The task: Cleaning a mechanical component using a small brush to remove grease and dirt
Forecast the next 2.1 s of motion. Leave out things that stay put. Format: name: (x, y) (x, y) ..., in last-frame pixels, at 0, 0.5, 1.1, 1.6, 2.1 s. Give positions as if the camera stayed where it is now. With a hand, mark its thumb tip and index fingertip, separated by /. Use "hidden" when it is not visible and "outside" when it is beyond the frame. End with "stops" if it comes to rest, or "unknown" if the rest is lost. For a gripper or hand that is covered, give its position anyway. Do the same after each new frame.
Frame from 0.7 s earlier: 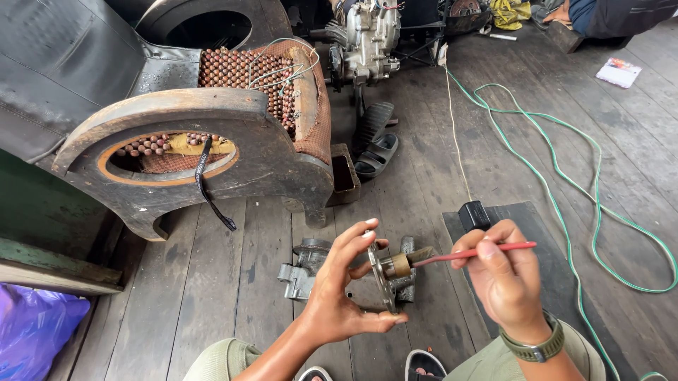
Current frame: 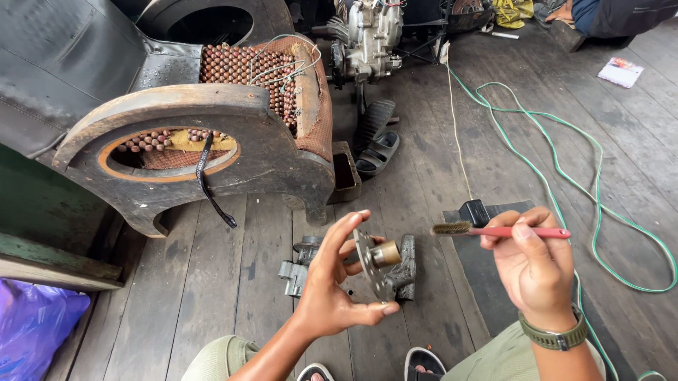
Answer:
small red-handled brush: (500, 231) (465, 245) (468, 241) (458, 248) (460, 246)
left hand: (393, 309)/(363, 216) (389, 303)/(368, 213) (392, 304)/(370, 213) (380, 289)/(368, 213) (391, 311)/(373, 215)
right hand: (519, 233)/(522, 223) (479, 250)/(480, 238) (481, 243)/(481, 234) (465, 252)/(468, 241) (462, 252)/(465, 242)

